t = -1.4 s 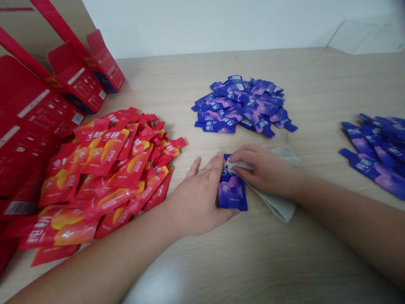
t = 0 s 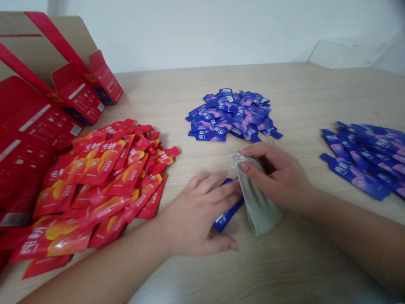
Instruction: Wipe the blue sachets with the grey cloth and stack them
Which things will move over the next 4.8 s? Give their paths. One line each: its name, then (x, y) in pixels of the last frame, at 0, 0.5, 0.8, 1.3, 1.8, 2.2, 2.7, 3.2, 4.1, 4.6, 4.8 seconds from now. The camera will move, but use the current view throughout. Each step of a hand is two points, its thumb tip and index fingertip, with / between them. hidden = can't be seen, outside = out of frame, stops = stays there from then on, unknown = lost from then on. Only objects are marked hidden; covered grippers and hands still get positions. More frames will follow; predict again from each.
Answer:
grey cloth: (258, 203) (258, 210) (266, 227) (264, 217) (264, 216) (265, 213) (264, 209) (264, 219) (268, 221) (259, 200) (270, 224)
blue sachet: (228, 207) (217, 188) (216, 193) (220, 195) (220, 195) (220, 194) (221, 194) (219, 193) (218, 191) (221, 191) (218, 192)
left hand: (242, 251)/(240, 192) (233, 230)/(217, 165) (230, 233)/(222, 170) (231, 228)/(219, 163) (230, 227)/(219, 160) (231, 227)/(217, 161) (227, 227)/(219, 163) (228, 226)/(222, 163) (230, 213)/(213, 169) (233, 221)/(213, 171) (232, 231)/(214, 171)
right hand: (242, 166)/(240, 158) (237, 174)/(237, 164) (218, 212)/(214, 212) (224, 189)/(220, 186) (221, 190)/(214, 188) (222, 191)/(224, 189) (229, 183)/(223, 183) (224, 197)/(217, 201) (228, 207)/(221, 212) (231, 172)/(224, 171) (229, 208)/(223, 213)

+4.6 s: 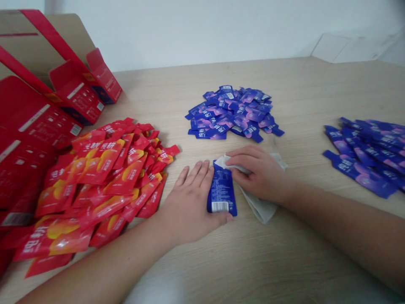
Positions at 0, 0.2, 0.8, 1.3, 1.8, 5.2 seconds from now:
grey cloth: (261, 198) (271, 222) (263, 200) (264, 200) (264, 209) (266, 183)
left hand: (234, 219)/(214, 169) (233, 229)/(215, 169) (235, 226)/(215, 170) (233, 210)/(214, 168) (233, 214)/(213, 168) (233, 197)/(240, 186)
right hand: (232, 171)/(224, 169) (230, 206)/(223, 212) (229, 173)/(221, 171) (231, 173)/(223, 171) (225, 186)/(216, 190) (236, 99)/(238, 99)

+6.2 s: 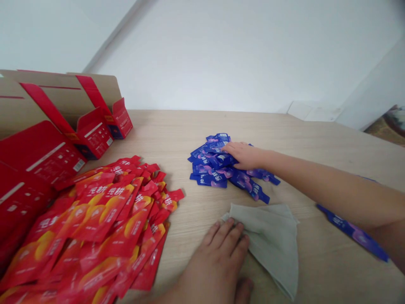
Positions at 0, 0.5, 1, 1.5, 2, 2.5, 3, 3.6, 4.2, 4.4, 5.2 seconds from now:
grey cloth: (269, 241) (269, 241) (269, 241) (268, 237) (270, 247) (270, 250) (291, 290) (287, 271) (286, 276) (286, 240) (285, 267)
blue sachet: hidden (240, 157) (237, 226) (212, 228) (214, 203) (227, 218) (231, 243) stops
left hand: (241, 286)/(251, 241) (241, 286)/(252, 241) (245, 273)/(217, 210) (224, 226)/(221, 209) (219, 222)/(214, 219) (231, 239)/(225, 210) (246, 282)/(231, 216) (249, 284)/(228, 214) (250, 284)/(229, 214) (250, 284)/(231, 222) (247, 279)/(232, 232)
right hand: (235, 166)/(222, 152) (238, 158)/(236, 156) (238, 230)/(237, 223) (247, 230)/(236, 210) (250, 223)/(241, 208) (253, 220)/(244, 206) (248, 275)/(245, 273) (242, 237)/(234, 229) (242, 234)/(236, 228) (249, 227)/(239, 223) (243, 224)/(240, 215)

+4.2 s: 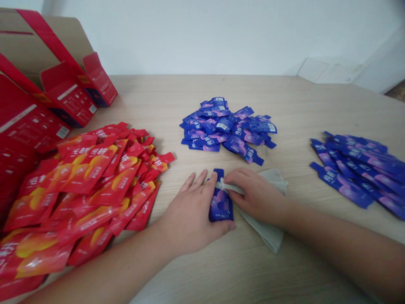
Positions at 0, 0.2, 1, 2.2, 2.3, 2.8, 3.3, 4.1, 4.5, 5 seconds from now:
grey cloth: (266, 221) (271, 194) (266, 215) (267, 213) (267, 213) (267, 214) (267, 214) (261, 213) (260, 203) (267, 221)
left hand: (233, 227)/(218, 175) (233, 227)/(220, 181) (230, 223)/(220, 189) (226, 216)/(221, 194) (227, 217)/(221, 194) (227, 218)/(222, 192) (227, 218)/(221, 190) (231, 226)/(214, 173) (233, 230)/(212, 172) (225, 228)/(211, 171)
right hand: (229, 190)/(224, 186) (236, 184)/(227, 182) (231, 182)/(229, 175) (231, 187)/(223, 183) (232, 186)/(223, 183) (232, 186)/(224, 183) (232, 187)/(224, 183) (219, 208)/(215, 213) (221, 185)/(215, 186) (227, 221)/(225, 227)

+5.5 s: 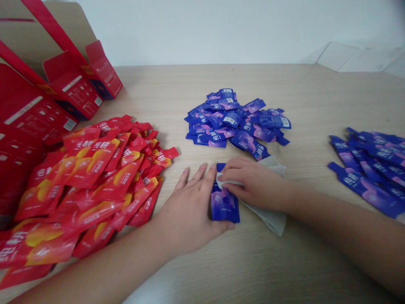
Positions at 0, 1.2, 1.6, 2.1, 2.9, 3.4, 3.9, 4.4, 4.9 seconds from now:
grey cloth: (268, 208) (269, 207) (272, 223) (265, 203) (267, 208) (278, 228) (266, 200) (262, 200) (276, 253)
blue sachet: (225, 196) (225, 195) (223, 194) (225, 195) (223, 193) (222, 192) (224, 193) (224, 176) (228, 207)
left hand: (232, 226)/(217, 169) (230, 211)/(218, 171) (227, 214)/(216, 168) (230, 218)/(216, 167) unknown
right hand: (224, 186)/(220, 187) (225, 181)/(218, 179) (229, 205)/(222, 205) (224, 176)/(219, 174) (224, 189)/(218, 188) (234, 213)/(227, 215) (227, 178)/(220, 175) (244, 160)/(241, 154) (246, 205)/(242, 196)

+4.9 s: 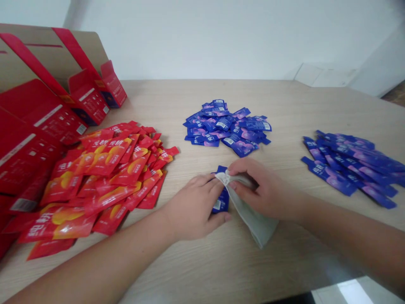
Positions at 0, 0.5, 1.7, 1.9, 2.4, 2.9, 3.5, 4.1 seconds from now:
grey cloth: (254, 215) (257, 201) (263, 207) (261, 207) (257, 199) (260, 207) (258, 191) (256, 200)
left hand: (230, 219)/(232, 187) (225, 212)/(217, 166) (224, 218)/(218, 170) (224, 218)/(218, 171) (225, 217)/(218, 170) (224, 214)/(217, 168) (227, 221)/(230, 204) (230, 230)/(231, 213)
right hand: (233, 185)/(229, 177) (223, 191)/(218, 192) (225, 198)/(217, 197) (222, 193)/(221, 189) (224, 178)/(221, 181) (225, 204)/(223, 207) (225, 174)/(224, 176) (222, 187)/(223, 192)

